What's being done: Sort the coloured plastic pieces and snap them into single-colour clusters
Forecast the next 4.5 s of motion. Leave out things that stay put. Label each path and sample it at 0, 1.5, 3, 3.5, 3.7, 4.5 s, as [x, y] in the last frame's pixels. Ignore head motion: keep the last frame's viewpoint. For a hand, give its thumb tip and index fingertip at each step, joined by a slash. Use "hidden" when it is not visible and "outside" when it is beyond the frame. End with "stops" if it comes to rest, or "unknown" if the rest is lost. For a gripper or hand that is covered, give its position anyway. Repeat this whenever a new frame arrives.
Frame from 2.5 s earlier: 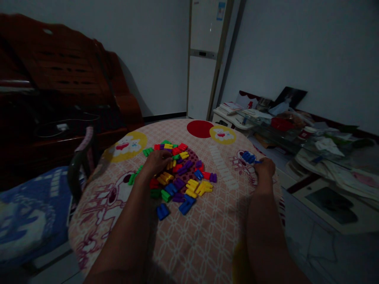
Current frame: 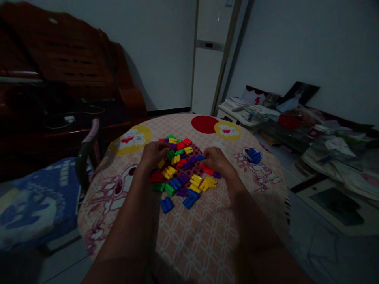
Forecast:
blue plastic piece: [201, 159] hidden [252, 152] [250, 152] hidden hidden
left hand: [169, 150]/[170, 147] [169, 150]/[170, 147] [168, 149]/[168, 147] [168, 149]/[169, 148] [167, 149]/[169, 147] [142, 145]/[147, 142]
right hand: [203, 163]/[203, 161] [231, 146]/[230, 145] [256, 153]/[255, 153] [254, 156]/[251, 155] [239, 150]/[237, 150] [188, 188]/[182, 187]

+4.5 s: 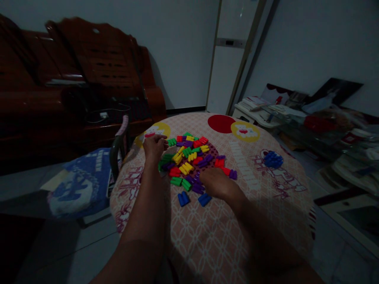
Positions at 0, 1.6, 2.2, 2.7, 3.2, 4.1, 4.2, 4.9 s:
blue plastic piece: [204, 200] [204, 200] [204, 200] [204, 200] [205, 195] [206, 189] [209, 183] [221, 159]
left hand: [164, 140]/[167, 138] [172, 141]/[175, 138] stops
right hand: [204, 185]/[198, 183] [263, 155]/[266, 158] [266, 157]/[269, 157] [222, 165]/[223, 167] unknown

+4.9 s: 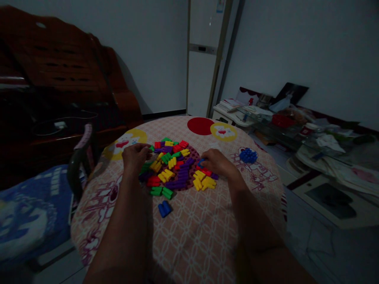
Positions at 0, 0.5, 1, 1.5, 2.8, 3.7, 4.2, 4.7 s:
blue plastic piece: [202, 162] [255, 159] [252, 158] hidden hidden hidden hidden hidden
blue plastic piece: [165, 209] [165, 209] [165, 209] [165, 209] [243, 146] hidden hidden hidden
right hand: [203, 164]/[202, 165] [258, 161]/[258, 161] [258, 155]/[257, 155] [182, 172]/[180, 172] [247, 144]/[242, 142] [245, 141]/[237, 139] unknown

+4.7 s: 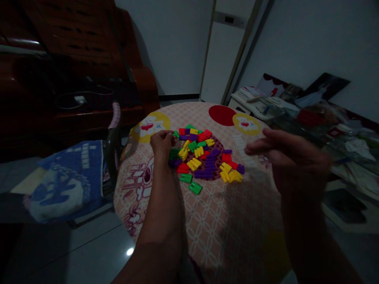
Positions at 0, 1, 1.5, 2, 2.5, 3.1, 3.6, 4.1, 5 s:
left hand: [171, 135]/[173, 133] [183, 135]/[185, 132] [176, 134]/[176, 133] [174, 139]/[176, 139] [173, 144]/[174, 145] [171, 139]/[173, 139] [170, 138]/[171, 138] [171, 137]/[172, 137] [173, 136]/[175, 135]
right hand: [263, 151]/[261, 134] [232, 139]/[230, 140] [232, 141]/[234, 141] [232, 142]/[233, 141] [221, 144]/[218, 144] [212, 153]/[208, 150] [181, 182]/[175, 173] [182, 175]/[176, 167] [238, 140]/[237, 134]

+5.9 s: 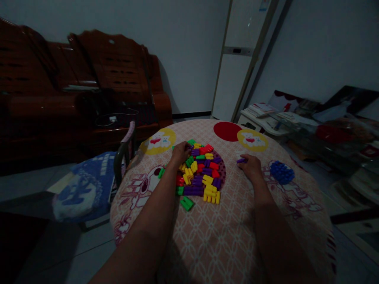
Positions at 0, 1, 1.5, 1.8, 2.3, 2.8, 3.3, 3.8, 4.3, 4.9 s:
purple plastic piece: hidden hidden hidden [197, 151] [222, 157] [224, 159] [231, 162] [240, 160] [244, 162] [240, 162]
left hand: [189, 151]/[190, 147] [192, 149]/[195, 147] [194, 154]/[197, 152] [194, 152]/[197, 150] [219, 155]/[221, 153] [221, 158]/[222, 155] [229, 159]/[231, 158] [237, 163]/[238, 159] [243, 163]/[243, 155] [226, 158]/[228, 152]
right hand: [239, 164]/[240, 156] [244, 159]/[243, 158] [249, 154]/[246, 162] [249, 154]/[246, 162] [237, 151]/[234, 149] [240, 151]/[238, 149] [252, 152]/[246, 152] [252, 151]/[244, 152] [252, 151]/[244, 152] [255, 152]/[246, 153]

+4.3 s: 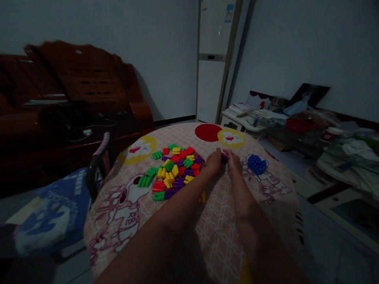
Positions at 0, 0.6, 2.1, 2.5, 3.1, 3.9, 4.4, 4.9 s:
purple plastic piece: hidden hidden hidden [181, 162] [200, 157] [216, 161] stops
left hand: [222, 160]/[222, 153] [207, 158]/[208, 152] [192, 151]/[196, 147] [179, 166]/[182, 164] [201, 158]/[204, 155] [212, 163]/[217, 155] [183, 162]/[184, 160] [190, 155]/[193, 152]

